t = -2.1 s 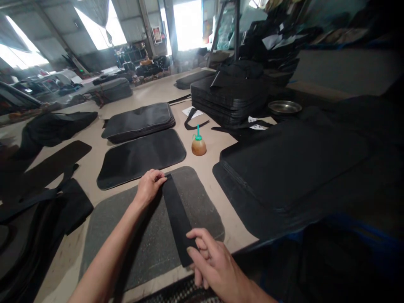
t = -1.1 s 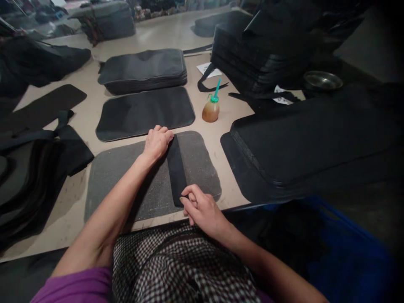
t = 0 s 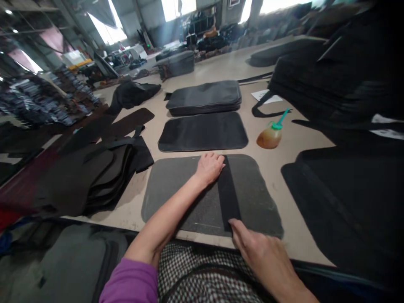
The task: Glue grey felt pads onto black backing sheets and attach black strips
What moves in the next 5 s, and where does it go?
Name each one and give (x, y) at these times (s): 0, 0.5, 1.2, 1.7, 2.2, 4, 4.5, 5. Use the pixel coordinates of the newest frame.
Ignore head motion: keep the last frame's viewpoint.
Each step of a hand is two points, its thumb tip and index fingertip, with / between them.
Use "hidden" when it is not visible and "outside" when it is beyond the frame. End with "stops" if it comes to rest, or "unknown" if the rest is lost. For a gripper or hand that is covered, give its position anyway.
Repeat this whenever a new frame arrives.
black fabric strip: hidden hidden (137, 145) (113, 105) (162, 243) hidden (171, 221) (174, 202)
left hand: (226, 165)/(223, 161) (146, 167)/(149, 166) (143, 152)/(142, 156) (93, 113)/(97, 107) (133, 246)/(139, 226) unknown
right hand: (240, 232)/(230, 223) (249, 241)/(230, 222) (238, 239)/(228, 228) (235, 237)/(222, 220) (176, 259)/(162, 239) unknown

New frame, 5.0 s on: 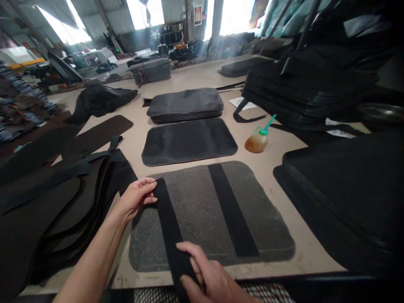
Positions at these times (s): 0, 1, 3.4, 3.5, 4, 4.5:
black fabric strip: (171, 233) (168, 218) (169, 196) (169, 196) hidden hidden
black backing sheet with printed lettering: (350, 194) (350, 194) (350, 194) (350, 194) (350, 194) (357, 175)
left hand: (159, 184)/(156, 183) (164, 175)/(161, 177) (165, 178)/(159, 167) (171, 178)/(167, 165) (228, 192)/(226, 177) (271, 204)/(264, 189)
right hand: (189, 281)/(175, 247) (172, 258)/(167, 254) (310, 208)/(317, 192) (336, 209)/(348, 194) (346, 213)/(345, 203) (367, 212)/(372, 218)

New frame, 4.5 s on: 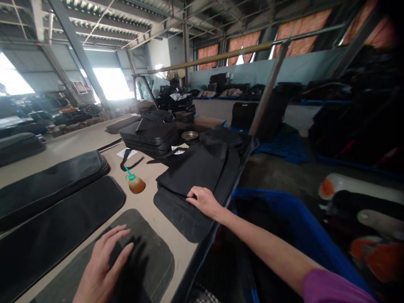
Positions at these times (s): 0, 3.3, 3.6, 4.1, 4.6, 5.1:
black backing sheet with printed lettering: (193, 173) outside outside outside outside outside
right hand: (188, 199)/(191, 201) (149, 248)/(148, 234) (147, 249)/(149, 233) (146, 255)/(152, 232) (148, 253)/(153, 231) (145, 250)/(143, 222)

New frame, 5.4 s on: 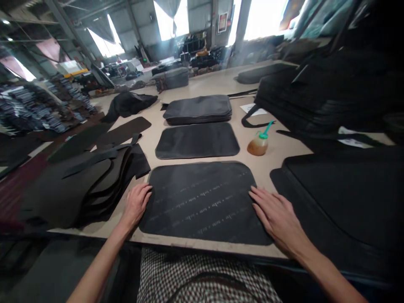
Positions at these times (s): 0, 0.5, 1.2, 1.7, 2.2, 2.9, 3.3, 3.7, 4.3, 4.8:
left hand: (150, 193)/(152, 187) (169, 188)/(167, 179) (183, 194)/(183, 188) (172, 189)/(171, 183) (169, 189)/(166, 181) stops
right hand: (257, 207)/(249, 194) (266, 195)/(259, 183) (254, 193)/(252, 181) (253, 193)/(251, 181) (257, 193)/(252, 181) (250, 172)/(249, 164) (233, 165)/(231, 159) (229, 167)/(228, 162) stops

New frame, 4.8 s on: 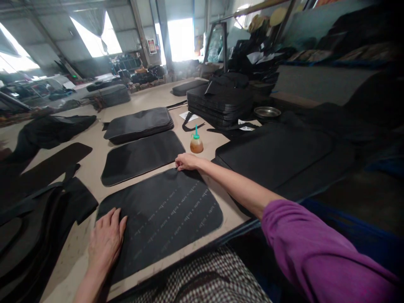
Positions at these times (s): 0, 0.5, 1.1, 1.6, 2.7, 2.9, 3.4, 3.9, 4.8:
left hand: (124, 218)/(120, 210) (124, 218)/(120, 210) (125, 219)/(119, 209) (125, 219)/(120, 210) (129, 235)/(129, 221) (120, 236)/(119, 223) (120, 239)/(118, 225) (118, 237)/(117, 225) (137, 237)/(131, 222)
right hand: (180, 170)/(178, 168) (181, 169)/(178, 165) (203, 231)/(194, 217) (212, 234)/(207, 230) (203, 178)/(201, 177) (192, 170)/(192, 166) (189, 168)/(191, 166) (188, 167)/(191, 168) (183, 171)/(186, 160)

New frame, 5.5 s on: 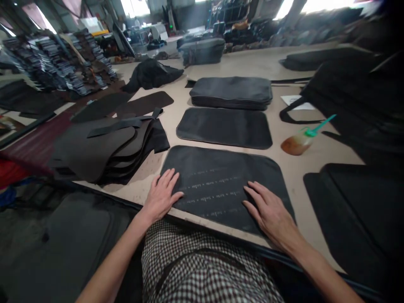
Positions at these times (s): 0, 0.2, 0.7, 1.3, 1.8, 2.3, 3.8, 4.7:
black backing sheet with printed lettering: (224, 187) (224, 187) (222, 187) (223, 187) (211, 185) (211, 184) (224, 188) (224, 188)
left hand: (183, 193)/(181, 175) (171, 188)/(169, 173) (168, 164)/(167, 159) (169, 161)/(167, 156) (169, 161)/(165, 157) (169, 160)/(165, 152) (212, 225)/(221, 222) (202, 183)/(203, 170)
right hand: (247, 203)/(246, 188) (247, 203)/(246, 189) (247, 203)/(247, 188) (248, 202)/(247, 188) (250, 203)/(248, 188) (249, 203)/(249, 187) (254, 236)/(246, 227) (264, 188)/(264, 174)

